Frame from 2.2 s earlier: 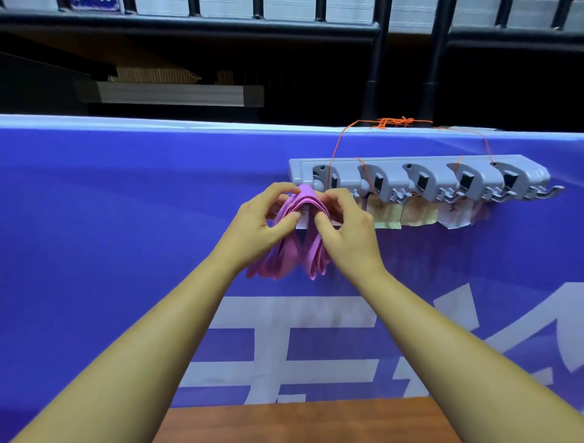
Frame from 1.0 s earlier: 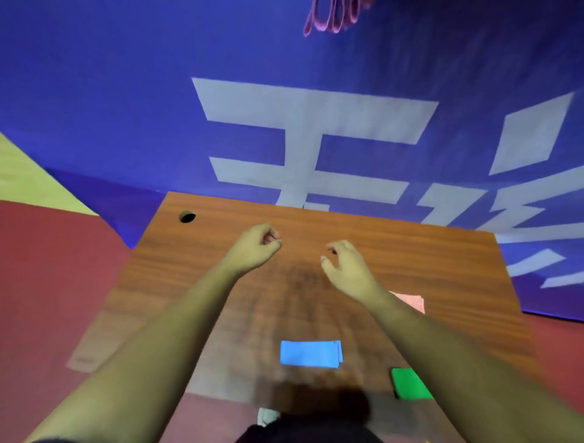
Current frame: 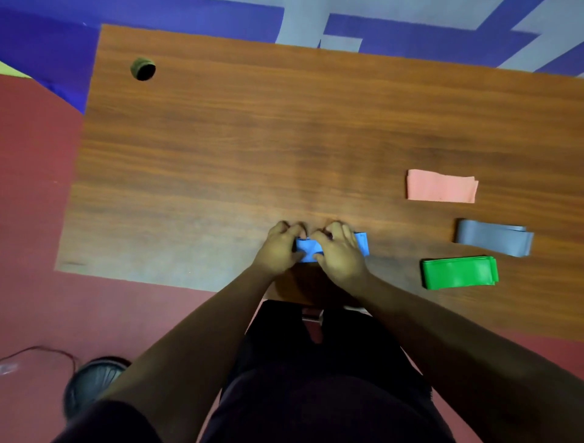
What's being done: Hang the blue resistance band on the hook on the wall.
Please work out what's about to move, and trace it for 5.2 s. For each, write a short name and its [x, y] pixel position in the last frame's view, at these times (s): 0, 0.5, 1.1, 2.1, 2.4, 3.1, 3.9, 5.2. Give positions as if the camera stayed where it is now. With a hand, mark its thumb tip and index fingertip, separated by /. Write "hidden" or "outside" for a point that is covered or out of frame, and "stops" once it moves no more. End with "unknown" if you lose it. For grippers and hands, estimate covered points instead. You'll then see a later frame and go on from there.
blue resistance band: [318, 248] [314, 250] [311, 245] [372, 87] [387, 49] outside hidden hidden
left hand: [300, 257]/[301, 240] [301, 255]/[299, 243] [304, 257]/[307, 242] [362, 104]/[369, 74] [367, 41]/[390, 23] outside unknown
right hand: [317, 258]/[315, 240] [317, 252]/[318, 243] [320, 250]/[320, 248] [386, 71]/[350, 78] [399, 39]/[374, 43] outside unknown

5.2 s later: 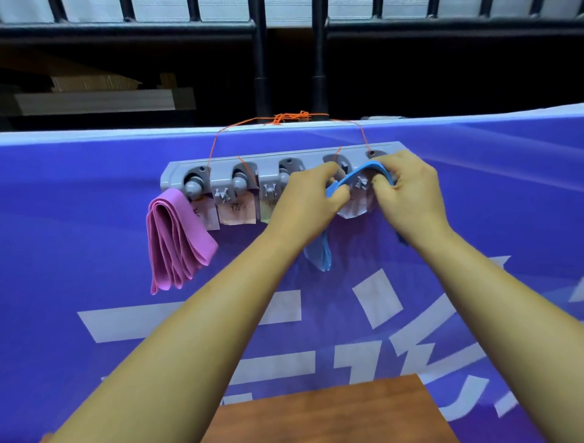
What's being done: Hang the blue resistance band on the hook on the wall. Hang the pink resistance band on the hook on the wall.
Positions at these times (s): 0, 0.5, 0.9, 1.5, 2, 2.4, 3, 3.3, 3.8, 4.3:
blue resistance band: [345, 183] [369, 184] [367, 191] [371, 220] [366, 224] stops
left hand: [341, 188]/[346, 186] [354, 180]/[358, 179] [359, 203]/[357, 187] [373, 210]/[369, 184] [367, 229]/[356, 206] [330, 397]/[329, 396] outside outside outside outside
right hand: [380, 174]/[362, 166] [395, 187]/[378, 182] [392, 200]/[383, 188] [386, 207]/[379, 198] [389, 225]/[384, 211] [383, 386]/[385, 375] outside outside outside outside

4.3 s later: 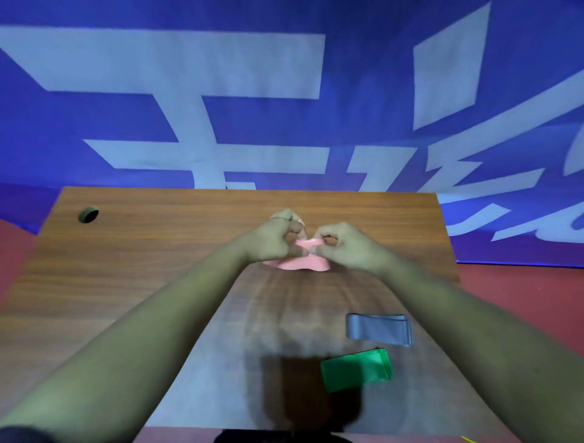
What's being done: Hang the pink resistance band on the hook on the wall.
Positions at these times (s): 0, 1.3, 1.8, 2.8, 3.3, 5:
pink resistance band: [304, 257] [105, 15] hidden hidden outside hidden
left hand: [305, 254]/[305, 247] outside unknown
right hand: [311, 249]/[318, 252] outside unknown

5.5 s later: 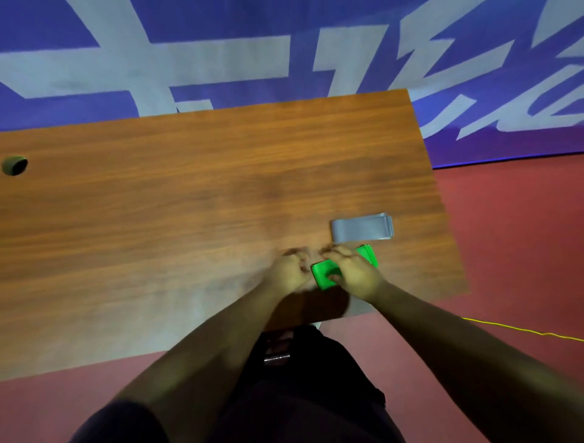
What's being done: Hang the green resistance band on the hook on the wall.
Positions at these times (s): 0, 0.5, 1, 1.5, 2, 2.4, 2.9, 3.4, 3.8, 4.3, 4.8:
green resistance band: [332, 271] [333, 274] [336, 267] [298, 148] hidden hidden hidden hidden hidden hidden hidden
right hand: [334, 280]/[325, 256] [336, 284]/[329, 269] [337, 262]/[337, 259] [301, 126]/[305, 130] unknown

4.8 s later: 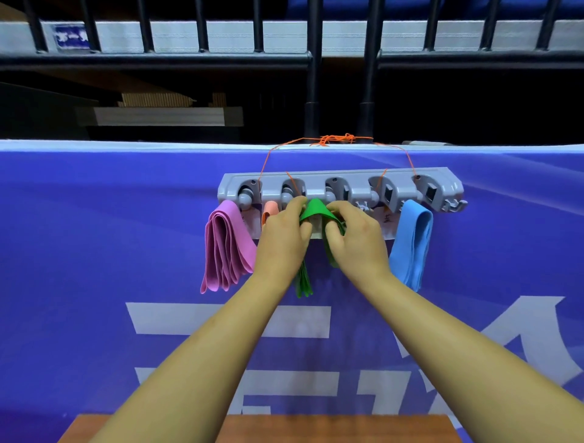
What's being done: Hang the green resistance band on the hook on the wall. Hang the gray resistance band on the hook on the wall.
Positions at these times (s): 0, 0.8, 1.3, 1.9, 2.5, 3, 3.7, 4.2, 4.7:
green resistance band: [316, 224] [317, 237] [308, 231] stops
gray resistance band: outside outside outside outside outside outside outside [360, 434] [381, 306]
left hand: [301, 223]/[307, 201] [310, 244]/[314, 219] [308, 420]/[307, 417] outside outside outside outside/[350, 429] [342, 393]/[333, 369] [364, 298]/[354, 268]
right hand: [334, 223]/[328, 208] [329, 250]/[324, 235] [392, 437]/[394, 417] outside outside outside [373, 441]/[373, 441] [349, 382]/[348, 369] [381, 281]/[382, 270]

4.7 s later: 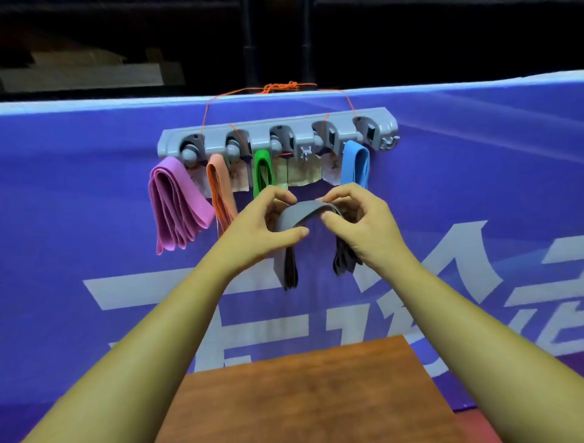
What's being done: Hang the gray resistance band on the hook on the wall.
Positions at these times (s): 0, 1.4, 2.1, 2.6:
gray resistance band: [303, 216] [320, 152] [321, 158] [323, 167]
left hand: [308, 231]/[298, 206] [306, 159]/[302, 151] [302, 166]/[304, 153] [302, 181]/[301, 157]
right hand: [323, 214]/[323, 204] [328, 164]/[319, 156] [326, 163]/[321, 149] [323, 169]/[321, 159]

